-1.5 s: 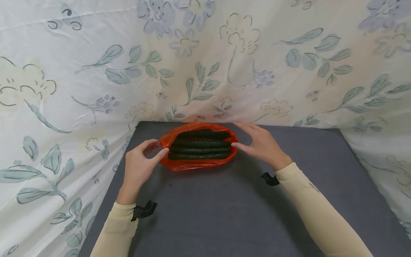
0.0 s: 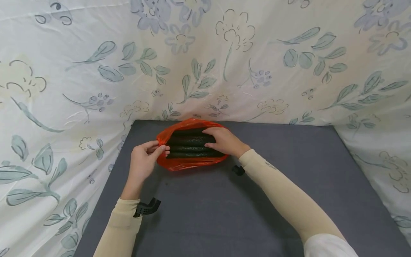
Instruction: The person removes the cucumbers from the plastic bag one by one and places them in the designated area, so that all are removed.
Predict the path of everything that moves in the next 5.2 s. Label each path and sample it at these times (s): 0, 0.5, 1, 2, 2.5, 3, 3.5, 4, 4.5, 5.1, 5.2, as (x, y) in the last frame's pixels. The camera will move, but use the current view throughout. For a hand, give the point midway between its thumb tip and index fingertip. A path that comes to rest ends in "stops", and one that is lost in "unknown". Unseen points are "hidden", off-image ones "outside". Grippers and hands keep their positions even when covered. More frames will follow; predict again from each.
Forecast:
dark green cucumber: (198, 141) (198, 141) (196, 141) (195, 139) (197, 138) (207, 135) (224, 130) (238, 127) (250, 128) (260, 132) (261, 133)
right hand: (205, 139) (203, 142) (203, 143) (206, 139) (217, 137) (232, 135) (246, 132) (260, 129) (273, 131) (281, 135) (282, 135)

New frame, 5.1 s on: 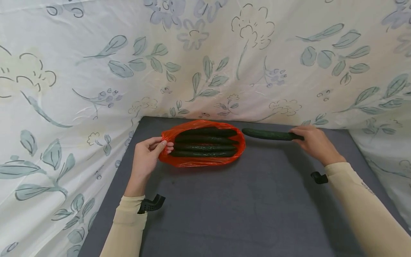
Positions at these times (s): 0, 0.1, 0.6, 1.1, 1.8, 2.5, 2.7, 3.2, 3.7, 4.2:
dark green cucumber: (274, 135) (275, 135) (279, 140) (279, 141) stops
right hand: (294, 137) (294, 138) (296, 142) (296, 143) (295, 144) (289, 142) (285, 140) (265, 137) (249, 137) (235, 137)

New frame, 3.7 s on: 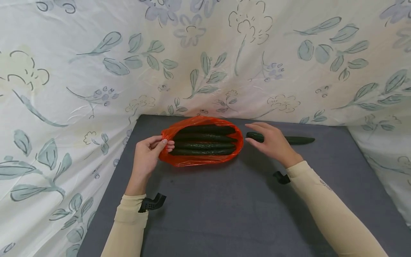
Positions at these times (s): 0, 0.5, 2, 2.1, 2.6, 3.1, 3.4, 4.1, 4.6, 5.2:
right hand: (248, 134) (234, 134) (214, 139) (214, 140) (213, 143) (215, 144) (215, 145) (215, 145) (214, 145) (212, 142)

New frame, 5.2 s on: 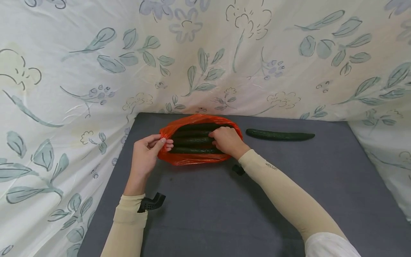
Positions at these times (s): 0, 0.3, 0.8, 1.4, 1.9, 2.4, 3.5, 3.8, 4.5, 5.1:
dark green cucumber: (202, 141) (202, 139) (202, 137) (203, 137) (210, 135) (226, 134) (256, 134) (264, 135) (277, 140) (276, 142)
right hand: (211, 140) (210, 139) (212, 137) (224, 136) (237, 135) (251, 135) (282, 136) (290, 137) (301, 139) (300, 144)

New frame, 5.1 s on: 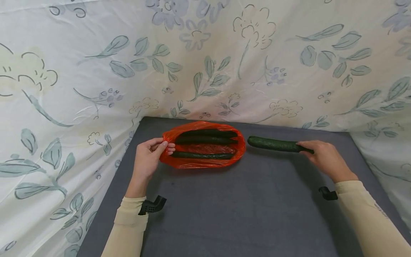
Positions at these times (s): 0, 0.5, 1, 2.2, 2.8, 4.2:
dark green cucumber: (281, 145) (279, 150) (280, 153) stops
right hand: (302, 149) (300, 152) (299, 157) (280, 145) (256, 141) (227, 147)

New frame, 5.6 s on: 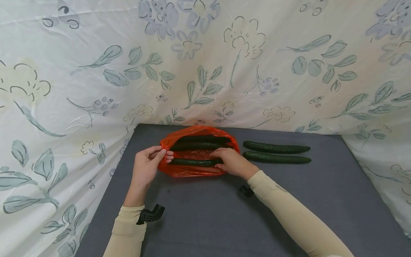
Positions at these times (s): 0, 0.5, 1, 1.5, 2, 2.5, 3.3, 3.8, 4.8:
dark green cucumber: (199, 163) (199, 163) (198, 164) (198, 164) (198, 161) (198, 159) (199, 158) (200, 156) (209, 157)
right hand: (213, 162) (213, 163) (213, 165) (213, 165) (211, 158) (210, 154) (217, 154) (222, 153) (233, 153)

